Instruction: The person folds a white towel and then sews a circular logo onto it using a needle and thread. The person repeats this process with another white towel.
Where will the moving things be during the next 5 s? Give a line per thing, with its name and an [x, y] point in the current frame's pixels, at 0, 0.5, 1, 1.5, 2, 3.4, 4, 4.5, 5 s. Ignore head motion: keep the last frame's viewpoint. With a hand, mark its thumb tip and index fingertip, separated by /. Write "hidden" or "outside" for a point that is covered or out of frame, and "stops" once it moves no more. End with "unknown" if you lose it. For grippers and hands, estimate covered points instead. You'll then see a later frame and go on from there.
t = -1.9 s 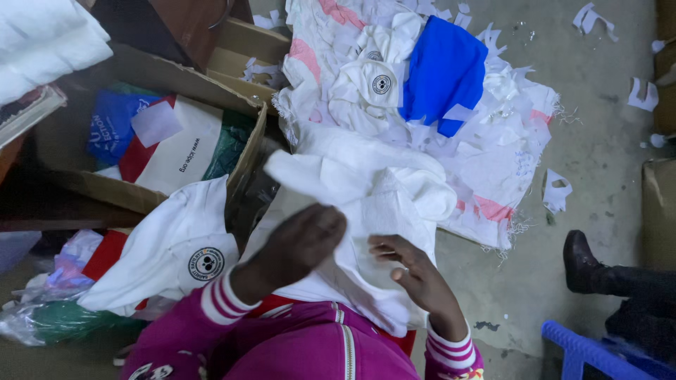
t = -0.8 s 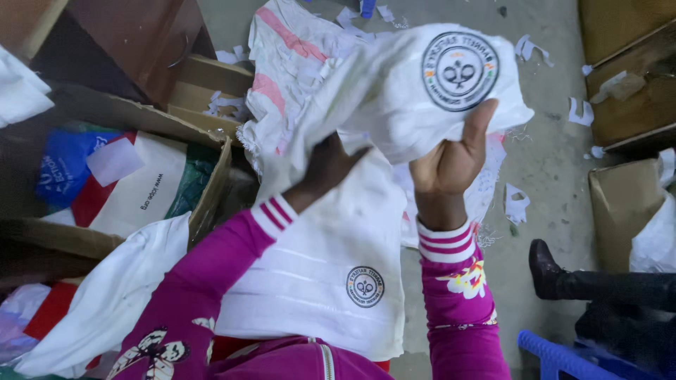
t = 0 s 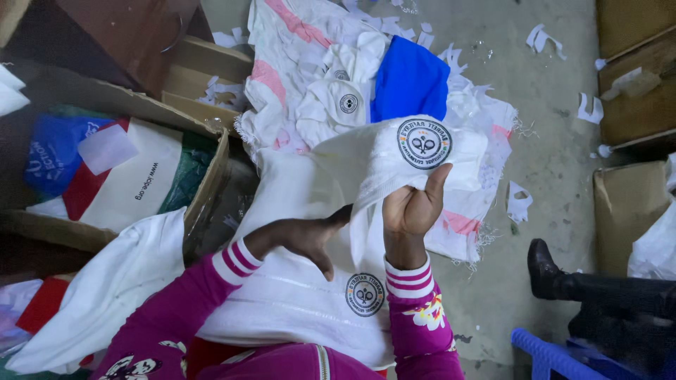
white towel with round logo: [386, 164] [387, 137] [338, 206] [324, 243] [319, 249] stops
stack of white towels: [306, 259] [306, 259] [306, 259] [306, 259] [306, 259] hidden hidden hidden [280, 346]
left hand: [338, 288]/[364, 210] [306, 113]/[311, 98] [235, 221]/[246, 214] [227, 309]/[246, 305] [304, 289]/[308, 254] [298, 232]/[302, 232] [263, 361]/[278, 318] [255, 350]/[260, 332] [269, 343]/[271, 327]
right hand: [452, 168]/[439, 137] [461, 140]/[458, 119] [450, 263]/[450, 237] [408, 325]/[433, 310] [390, 363]/[386, 356] [421, 190]/[444, 176] [348, 360]/[351, 315] [353, 364]/[363, 334] [281, 339]/[288, 328]

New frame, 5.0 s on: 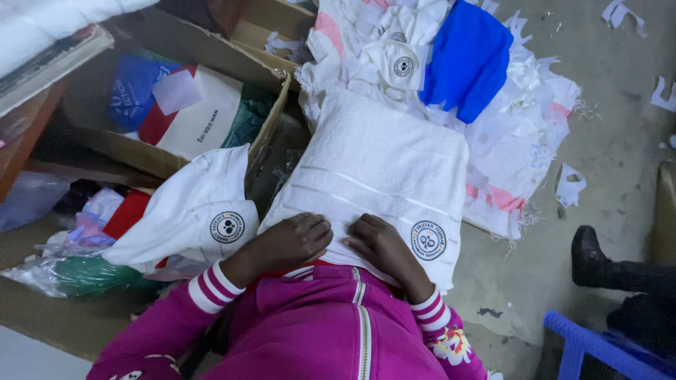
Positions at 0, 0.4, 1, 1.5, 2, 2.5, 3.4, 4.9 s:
stack of white towels: [343, 253] [328, 242] [335, 243] [336, 243] [331, 243] [335, 242] [318, 213] [281, 226]
left hand: [329, 255]/[332, 242] [309, 224]/[316, 222] [320, 261]/[321, 251] [315, 254]/[319, 252] [315, 230]/[323, 227] [320, 262]/[321, 257] [319, 251]/[321, 247] [273, 224]/[275, 211]
right hand: [344, 248]/[350, 241] [343, 249]/[345, 236] [350, 236]/[345, 228] [345, 241]/[344, 232] [334, 263]/[341, 236] [343, 246]/[343, 235] [339, 248]/[342, 233] [289, 225]/[288, 220]

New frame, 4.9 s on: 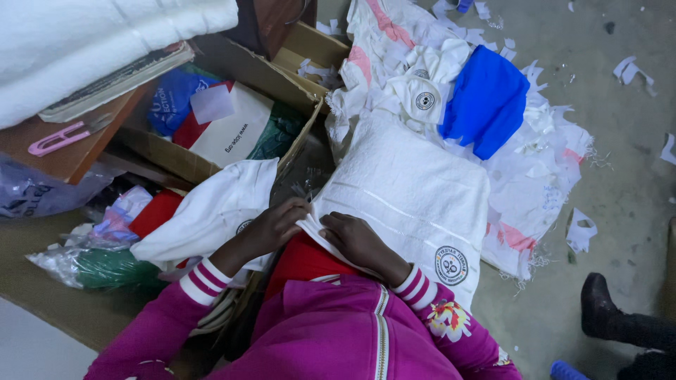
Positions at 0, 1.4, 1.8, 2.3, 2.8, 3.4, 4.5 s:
stack of white towels: [322, 234] [321, 243] [321, 245] [348, 265] [358, 266] [365, 270] [374, 267]
left hand: [305, 234]/[309, 222] [298, 240]/[309, 239] [291, 242]/[305, 237] [290, 246]/[307, 243] [288, 239]/[296, 248] [287, 237]/[295, 249] [303, 223]/[317, 221]
right hand: [323, 236]/[320, 232] [318, 235]/[313, 234] [326, 248]/[323, 246] [378, 290]/[382, 277] [403, 300]/[405, 293] [429, 307]/[425, 288] [423, 321]/[442, 303]

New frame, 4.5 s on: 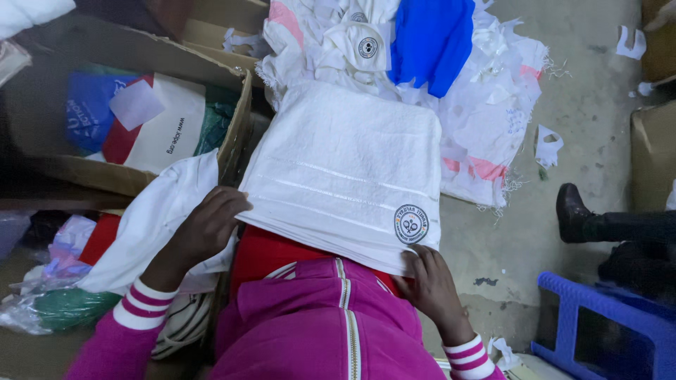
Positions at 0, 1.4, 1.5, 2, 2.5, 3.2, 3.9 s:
stack of white towels: [327, 243] [292, 233] [284, 232] [299, 233] [302, 234] [304, 233] [275, 226]
left hand: [236, 218]/[250, 213] [252, 215]/[259, 208] [254, 214]/[260, 203] [267, 210]/[272, 200] [263, 212]/[273, 208] [266, 210]/[271, 209] [253, 227]/[269, 212]
right hand: [393, 281]/[407, 259] [279, 226]/[281, 208] [266, 232]/[270, 214] [280, 208]/[278, 212] [278, 213]/[274, 209] [278, 226]/[280, 212] [284, 267]/[281, 221]

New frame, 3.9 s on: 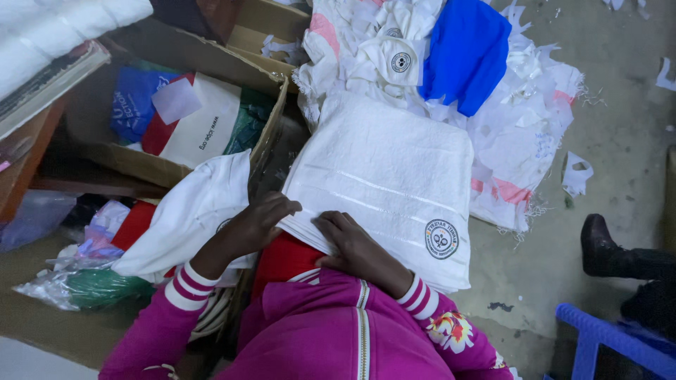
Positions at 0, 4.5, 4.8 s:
stack of white towels: [306, 232] [357, 129] [386, 182]
left hand: [284, 230]/[301, 217] [247, 69]/[207, 21] [340, 197]/[368, 168]
right hand: [313, 273]/[314, 227] [542, 295]/[510, 283] [471, 271]/[456, 279]

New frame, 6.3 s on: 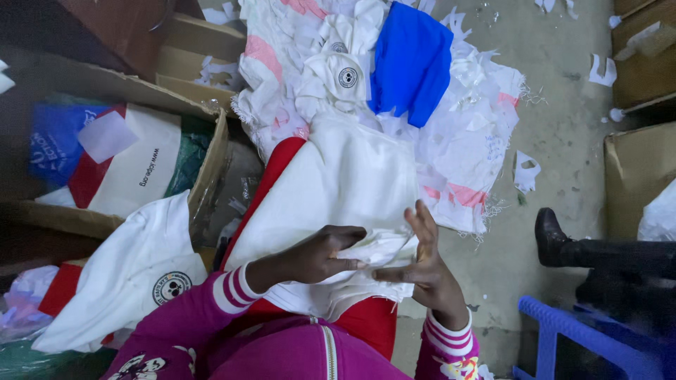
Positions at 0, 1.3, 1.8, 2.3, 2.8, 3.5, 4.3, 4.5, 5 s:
stack of white towels: [333, 216] [395, 143] [366, 65] [334, 219] [316, 231] [319, 204] [327, 213] [327, 213] [326, 228]
left hand: [362, 270]/[374, 254] [306, 184]/[280, 184] [253, 111]/[264, 116] [242, 313]/[230, 326] [275, 140]/[273, 126] [316, 80]/[311, 90] [319, 120]/[322, 104] [337, 219]/[339, 190] [244, 247]/[262, 233]
right hand: [377, 280]/[374, 263] [490, 106]/[492, 97] [517, 143]/[515, 127] [420, 334]/[400, 326] [322, 236]/[304, 214] [327, 183]/[333, 160] [413, 160]/[423, 140] [347, 214]/[342, 191] [403, 280]/[402, 255]

